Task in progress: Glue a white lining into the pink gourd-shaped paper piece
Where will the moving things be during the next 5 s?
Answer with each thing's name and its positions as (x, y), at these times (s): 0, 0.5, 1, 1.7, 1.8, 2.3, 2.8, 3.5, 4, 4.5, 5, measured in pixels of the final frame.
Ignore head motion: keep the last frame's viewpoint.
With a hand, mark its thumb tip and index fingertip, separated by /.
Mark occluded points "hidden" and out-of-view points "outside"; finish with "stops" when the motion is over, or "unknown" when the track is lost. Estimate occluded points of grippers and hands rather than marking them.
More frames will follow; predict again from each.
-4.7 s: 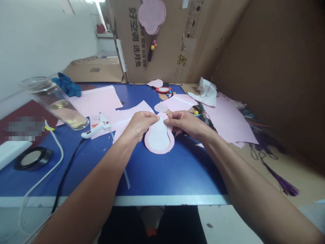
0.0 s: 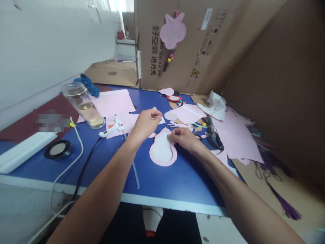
pink gourd-shaped paper piece with white lining: (163, 148) (162, 152) (160, 147) (158, 148) (158, 148) (158, 147) (157, 147) (154, 155) (153, 159) (152, 159) (156, 146)
left hand: (159, 118)/(163, 118) (151, 137)/(161, 140) (161, 132)/(161, 128) (162, 132)/(159, 134) (162, 133)/(160, 135) (162, 133)/(159, 135) (162, 130)/(159, 133) (164, 139)/(161, 143) (163, 144)/(160, 147) (163, 143)/(160, 147) (154, 129)/(158, 129)
right hand: (167, 136)/(171, 140) (169, 139)/(168, 142) (164, 132)/(168, 137) (163, 132)/(167, 138) (163, 132)/(167, 138) (163, 131)/(168, 138) (162, 131)/(167, 138) (164, 134)/(166, 139) (164, 140)/(168, 143) (163, 140)/(167, 145) (169, 135)/(171, 139)

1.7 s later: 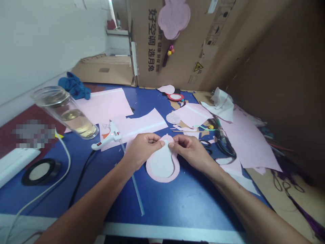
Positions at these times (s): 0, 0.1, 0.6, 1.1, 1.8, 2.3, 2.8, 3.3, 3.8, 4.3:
pink gourd-shaped paper piece with white lining: (163, 161) (163, 161) (163, 160) (162, 161) (159, 171) (157, 174) (157, 175) (160, 157) (159, 156) (156, 153)
left hand: (168, 144)/(164, 145) (167, 145)/(164, 145) (167, 144)/(163, 147) (167, 141)/(164, 144) (169, 151)/(166, 155) (169, 156)/(166, 160) (168, 155)/(165, 159) (157, 139)/(162, 137) (170, 157)/(172, 155) (172, 161)/(174, 154)
right hand: (168, 143)/(172, 149) (169, 143)/(173, 149) (169, 142)/(174, 149) (168, 143)/(174, 150) (170, 146)/(172, 151) (170, 153)/(175, 156) (169, 153)/(173, 157) (174, 144)/(176, 148) (174, 144)/(174, 149) (174, 145)/(173, 149)

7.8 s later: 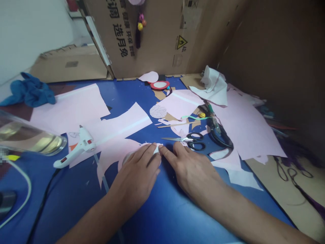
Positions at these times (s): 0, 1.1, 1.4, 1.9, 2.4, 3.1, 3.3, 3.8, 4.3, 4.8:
right hand: (178, 159)/(161, 146) (170, 138)/(159, 134) (175, 142)/(162, 139) (171, 136)/(161, 129) (165, 136)/(153, 129) (164, 136)/(152, 130) (163, 137)/(151, 131) (162, 138)/(151, 132) stops

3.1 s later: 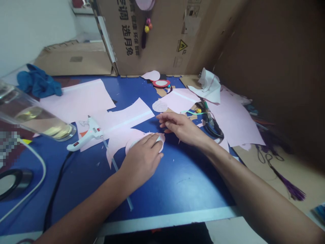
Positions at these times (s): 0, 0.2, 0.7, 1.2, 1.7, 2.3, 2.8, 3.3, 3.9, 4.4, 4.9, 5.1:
right hand: (166, 125)/(155, 120) (165, 126)/(155, 121) (164, 126)/(154, 122) (164, 127)/(155, 122) (163, 128)/(155, 122) (162, 128)/(155, 122) (163, 128)/(155, 122) (164, 130)/(156, 124) (165, 135)/(156, 126) stops

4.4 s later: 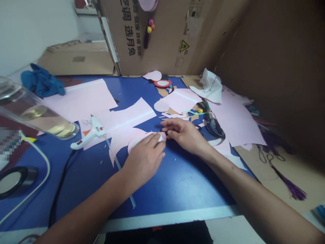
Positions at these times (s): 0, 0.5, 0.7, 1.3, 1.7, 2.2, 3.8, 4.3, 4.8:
right hand: (168, 134)/(160, 125) (166, 135)/(160, 126) (167, 135)/(160, 127) (172, 141)/(158, 136) (172, 142)/(158, 137) (174, 138)/(162, 132) (114, 138)/(106, 139) (75, 145)/(74, 152) (72, 142)/(75, 146)

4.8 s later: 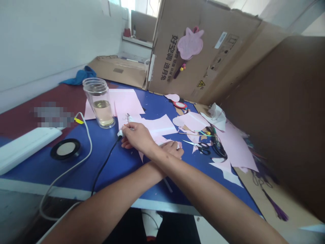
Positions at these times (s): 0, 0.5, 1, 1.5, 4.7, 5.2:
white hot glue gun: (127, 126) (137, 117) (134, 117) (134, 118) (108, 131) (186, 135)
left hand: (178, 157)/(179, 153) (178, 158)/(179, 153) (179, 158)/(180, 154) (179, 158)/(180, 153) (182, 158)/(180, 155) (187, 153)/(188, 147)
right hand: (120, 129)/(121, 132) (130, 129)/(129, 131) (131, 133)/(127, 132) (133, 134)/(128, 130) (106, 159)/(117, 118) (193, 143)/(188, 140)

